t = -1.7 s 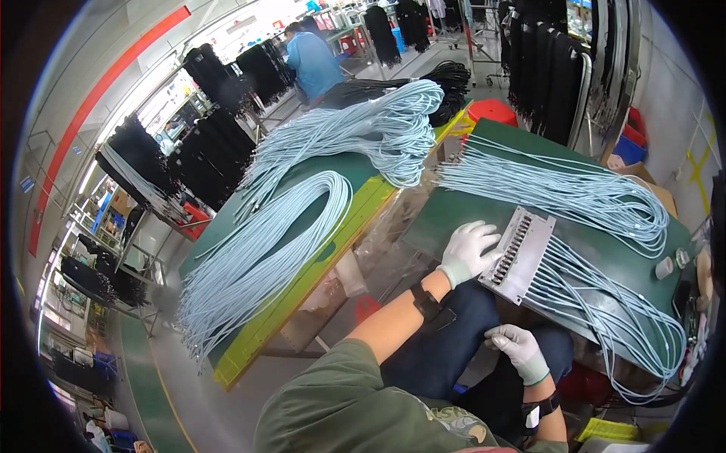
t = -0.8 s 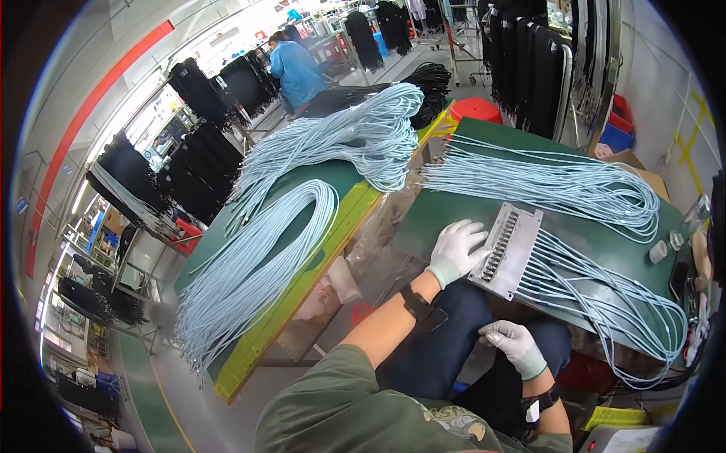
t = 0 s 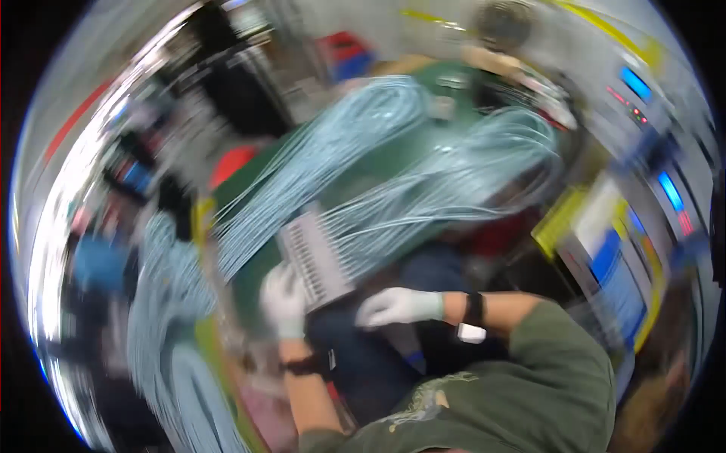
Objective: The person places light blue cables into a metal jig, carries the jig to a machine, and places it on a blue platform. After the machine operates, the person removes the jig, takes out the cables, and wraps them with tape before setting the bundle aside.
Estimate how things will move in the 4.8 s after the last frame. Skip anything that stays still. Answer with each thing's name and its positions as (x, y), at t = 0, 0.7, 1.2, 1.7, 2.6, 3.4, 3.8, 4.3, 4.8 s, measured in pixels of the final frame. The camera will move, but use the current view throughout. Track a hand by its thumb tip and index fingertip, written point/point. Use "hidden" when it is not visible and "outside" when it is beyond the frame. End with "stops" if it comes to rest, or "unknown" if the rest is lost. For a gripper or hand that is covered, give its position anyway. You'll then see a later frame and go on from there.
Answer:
metal cable jig: (314, 259) (314, 259) (314, 259) (314, 259) (433, 185) (646, 262) (631, 261) stops
metal cable jig: hidden (625, 256) (630, 237) (334, 266) (340, 271) (321, 223) (311, 227) stops
set of light blue cables: (442, 193) (442, 193) (442, 193) (442, 193) (480, 212) (603, 323) (599, 307) (574, 324) (590, 312)
set of light blue cables: hidden (576, 308) (591, 298) (396, 300) (393, 299) (397, 274) (395, 279) stops
left hand: (296, 280)/(291, 269) (273, 281)/(266, 269) (295, 283)/(285, 264) (332, 309)/(333, 287) (310, 302)/(306, 275) (288, 244)/(297, 233) (280, 248)/(290, 238) stops
right hand: (367, 325)/(359, 325) (643, 268)/(648, 277) (665, 239)/(661, 242) (342, 201)/(346, 189) (504, 154)/(502, 122) (670, 281)/(666, 281) (652, 273)/(653, 271) (652, 273)/(659, 268) (650, 277)/(651, 291)

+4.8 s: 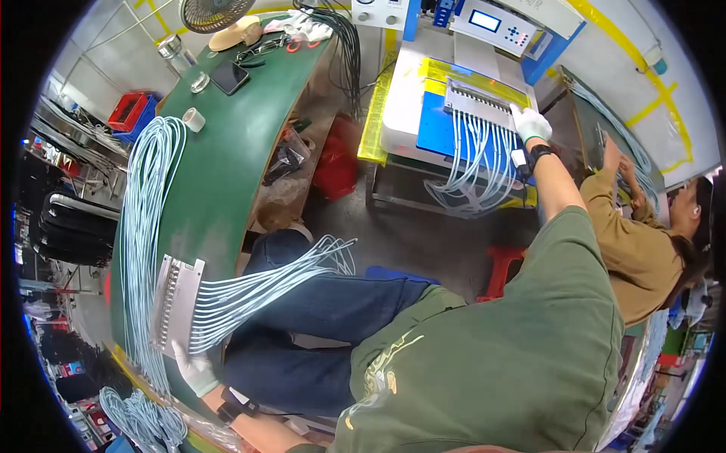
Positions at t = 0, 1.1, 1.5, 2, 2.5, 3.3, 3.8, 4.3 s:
metal cable jig: (177, 306) (187, 297) (193, 295) (199, 282) (183, 330) (200, 305) (203, 313) (210, 327)
set of light blue cables: (479, 170) (482, 114) stops
set of light blue cables: (267, 289) (243, 296) (245, 289) (244, 280) (222, 354) (227, 307) (253, 318) (238, 350)
left hand: (171, 342)/(178, 326) (188, 329)/(180, 315) (211, 330)/(192, 329) (216, 324)/(196, 332) (171, 380)/(155, 391) (225, 344)/(184, 337) (225, 347)/(184, 338) (208, 373)/(203, 335)
right hand: (511, 106)/(523, 116) (546, 146)/(545, 135) (277, 145)/(272, 147) (196, 236)/(212, 229) (199, 339)/(184, 324) (236, 324)/(235, 325) (270, 334)/(280, 335) (287, 354)/(278, 349)

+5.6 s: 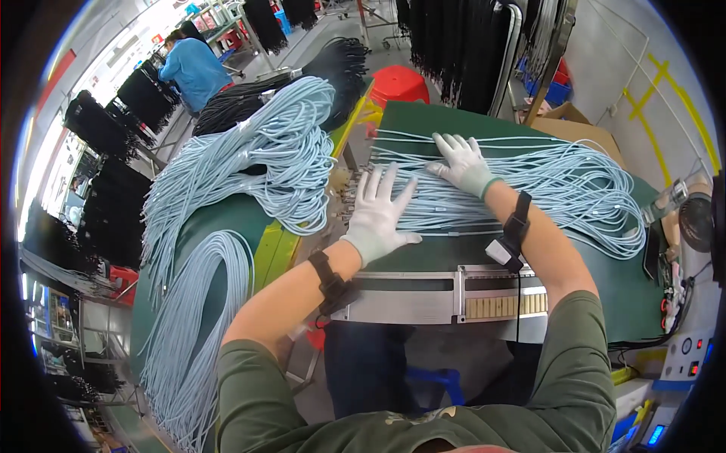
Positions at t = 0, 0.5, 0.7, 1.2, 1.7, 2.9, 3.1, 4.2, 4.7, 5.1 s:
thick looped light blue cable bundle: (499, 190) (514, 203) (520, 201) (539, 195) (543, 197) (540, 227) (547, 229) (553, 237) (560, 244) (561, 245)
small roll of tape: (630, 238) (630, 238) (630, 238) (630, 238) (630, 238) (623, 281) (640, 288) hidden hidden (637, 290)
left hand: (415, 239)/(415, 178) (404, 221)/(412, 186) (391, 212)/(398, 184) (511, 168)/(503, 128) (553, 160)/(539, 137) (587, 190)/(566, 169) (596, 215)/(577, 186) (586, 265)/(593, 237) (589, 271)/(596, 243) (586, 273)/(591, 245)
right hand: (429, 167)/(437, 133) (449, 226)/(446, 188) (549, 241)/(559, 188) (621, 248)/(631, 230) (613, 252)/(633, 221) (615, 292)/(630, 266) (621, 301)/(638, 275) (601, 284)/(600, 241) (620, 257)/(635, 231) (635, 266)/(641, 246)

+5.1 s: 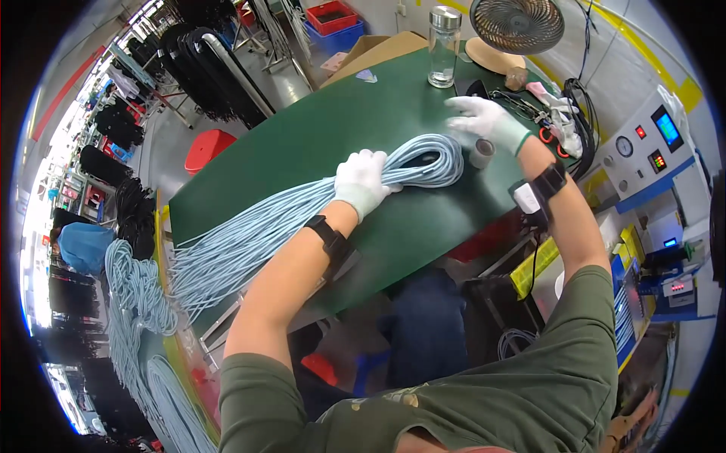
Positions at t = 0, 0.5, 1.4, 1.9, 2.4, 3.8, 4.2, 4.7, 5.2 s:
thick looped light blue cable bundle: (312, 207) (296, 209) (224, 269) (224, 269) (224, 269) (224, 269) (237, 259) (222, 272) (220, 273)
small roll of tape: (482, 153) (446, 132) (352, 228) (362, 227) (371, 213) (437, 117) (387, 143) (397, 164) (410, 167)
left hand: (397, 191)/(382, 162) (399, 187)/(380, 136) (387, 244)/(368, 213) (380, 250)/(357, 208) (378, 236)/(374, 216) (403, 199)/(403, 197) (383, 178)/(389, 178) (386, 181)/(391, 180) (383, 191)/(392, 185)
right hand: (450, 136)/(450, 108) (459, 137)/(446, 121) (389, 227)/(389, 216) (402, 203)/(401, 187) (389, 226)/(381, 182) (422, 138)/(418, 115) (383, 151)/(391, 146) (385, 161)/(391, 170) (393, 149)/(393, 167)

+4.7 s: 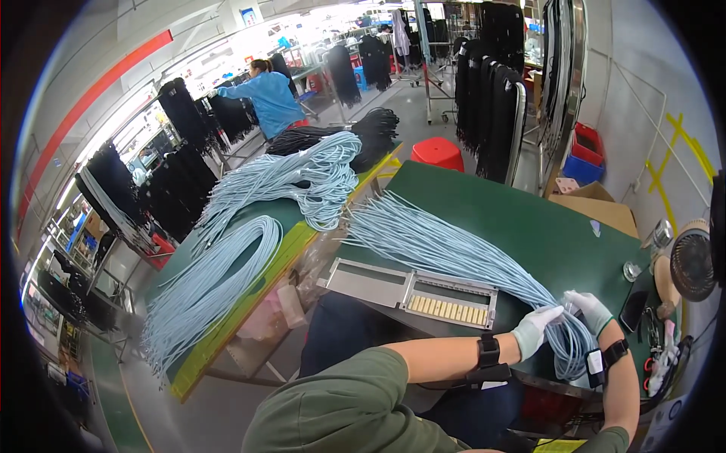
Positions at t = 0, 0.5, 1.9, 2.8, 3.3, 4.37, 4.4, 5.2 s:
thick looped light blue cable bundle: (476, 258) (480, 258) (494, 268) (480, 263) (482, 265) (524, 287) (521, 285) (499, 269)
small roll of tape: (571, 304) (576, 312) (546, 317) (564, 289) (574, 287) (533, 334) (528, 335) (539, 330)
left hand: (557, 307)/(560, 309) (552, 311)/(558, 312) (552, 297)/(553, 304) (547, 326)/(547, 323) (550, 321)/(556, 311) (553, 308)/(563, 320) (553, 305)/(563, 319) (548, 323)/(549, 319)
right hand: (567, 294)/(563, 303) (578, 292)/(567, 303) (532, 348)/(535, 337) (561, 294)/(574, 278) (571, 286)/(577, 277) (541, 341)/(551, 320) (538, 343)/(547, 321) (551, 324)/(565, 301)

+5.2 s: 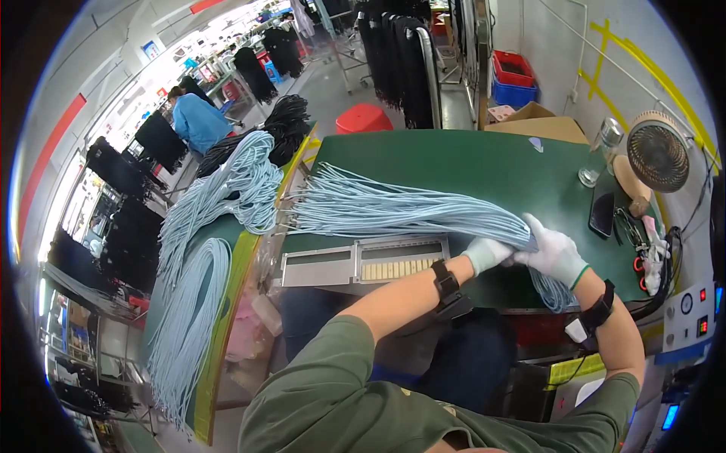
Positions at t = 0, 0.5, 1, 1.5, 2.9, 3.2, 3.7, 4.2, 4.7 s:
metal cable jig: (363, 262) (363, 262) (363, 262) (363, 262) (363, 262) (363, 262) (374, 260) (380, 257) (381, 266)
thick looped light blue cable bundle: (442, 213) (419, 210) (437, 211) (408, 210) (188, 187) (196, 203) stops
small roll of tape: (509, 258) (554, 321) (554, 190) (559, 208) stops
left hand: (516, 249)/(517, 245) (555, 290)/(557, 288) (493, 239)/(499, 217) (416, 255)/(444, 260) (150, 209)/(168, 209) (217, 258)/(226, 243) (280, 223)/(243, 206) (306, 260)/(299, 251) (268, 292)/(265, 289)
right hand: (518, 250)/(525, 223) (521, 239)/(527, 209) (552, 200)/(555, 176) (530, 240)/(538, 217) (229, 178)/(213, 165) (238, 221)/(225, 210) (379, 270)/(366, 240) (412, 274)/(402, 250) (397, 252)/(395, 225)

